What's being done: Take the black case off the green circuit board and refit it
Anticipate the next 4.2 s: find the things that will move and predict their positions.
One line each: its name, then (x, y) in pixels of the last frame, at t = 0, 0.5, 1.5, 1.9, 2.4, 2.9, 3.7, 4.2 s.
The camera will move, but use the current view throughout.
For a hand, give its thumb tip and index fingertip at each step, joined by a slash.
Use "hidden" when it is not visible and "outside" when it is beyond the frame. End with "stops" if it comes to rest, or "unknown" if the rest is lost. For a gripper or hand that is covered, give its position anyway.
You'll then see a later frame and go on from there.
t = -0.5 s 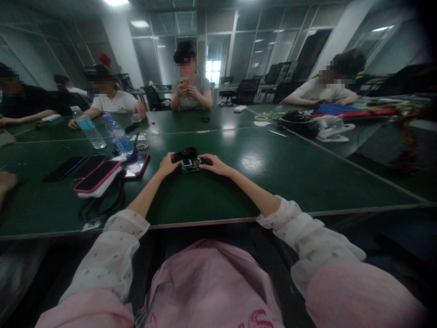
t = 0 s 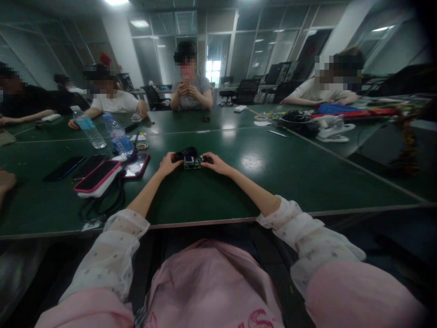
black plastic case: hidden (184, 153) (197, 152) (195, 159) stops
right hand: (202, 164)/(200, 158) (203, 158)/(202, 155) (205, 155)/(205, 144) (204, 165)/(203, 153) stops

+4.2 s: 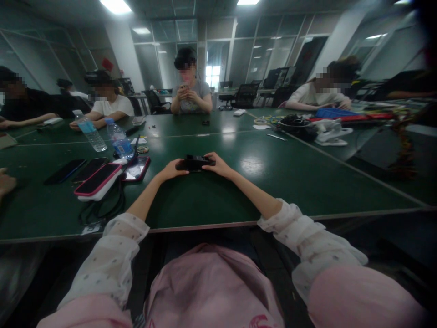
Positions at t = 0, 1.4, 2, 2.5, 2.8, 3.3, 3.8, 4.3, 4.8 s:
black plastic case: (195, 163) (209, 153) stops
right hand: (203, 168)/(205, 157) (212, 159)/(218, 151) (212, 160)/(218, 151) (214, 152)/(219, 149) (215, 150)/(218, 150) (213, 153)/(215, 151) (211, 159)/(214, 152) stops

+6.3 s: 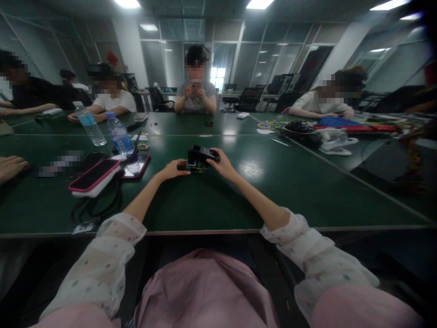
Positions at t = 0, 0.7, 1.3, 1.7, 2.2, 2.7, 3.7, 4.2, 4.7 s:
black plastic case: (203, 156) (197, 165) stops
right hand: (207, 160)/(210, 150) (205, 174)/(203, 159) stops

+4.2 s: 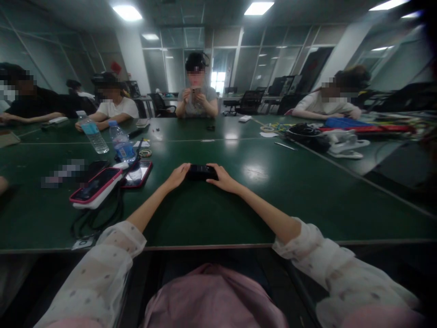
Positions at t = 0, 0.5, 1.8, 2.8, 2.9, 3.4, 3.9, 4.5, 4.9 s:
black plastic case: (202, 172) (200, 172) (210, 160) (215, 165) stops
left hand: (189, 164)/(193, 167) (194, 175)/(192, 169) (194, 182)/(194, 168) (195, 181)/(195, 171) (195, 181)/(195, 171) stops
right hand: (208, 181)/(206, 166) (208, 181)/(206, 166) (213, 168)/(216, 159) (217, 170)/(221, 160) stops

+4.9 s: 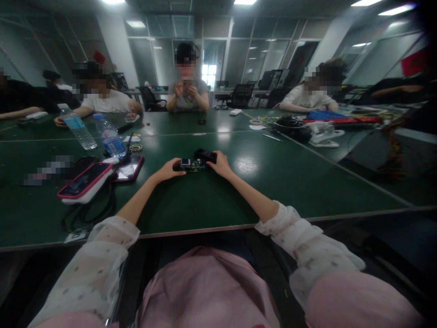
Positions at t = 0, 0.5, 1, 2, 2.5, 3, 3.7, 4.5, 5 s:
black plastic case: (206, 157) (206, 150) (194, 157) (191, 164) (191, 163) (191, 163) (191, 165) stops
left hand: (185, 174)/(185, 162) (185, 174)/(185, 162) (185, 174)/(185, 162) (186, 172)/(185, 157) (186, 171)/(185, 157) (186, 170)/(185, 159) (185, 163)/(186, 164) (186, 171)/(188, 162) (187, 171)/(188, 162)
right hand: (209, 162)/(211, 153) (208, 157)/(213, 147) (200, 163)/(201, 150) (198, 172)/(196, 159) (198, 172)/(197, 159) (198, 172)/(196, 159) (198, 175)/(196, 160) (199, 166)/(197, 161) (199, 165)/(197, 161)

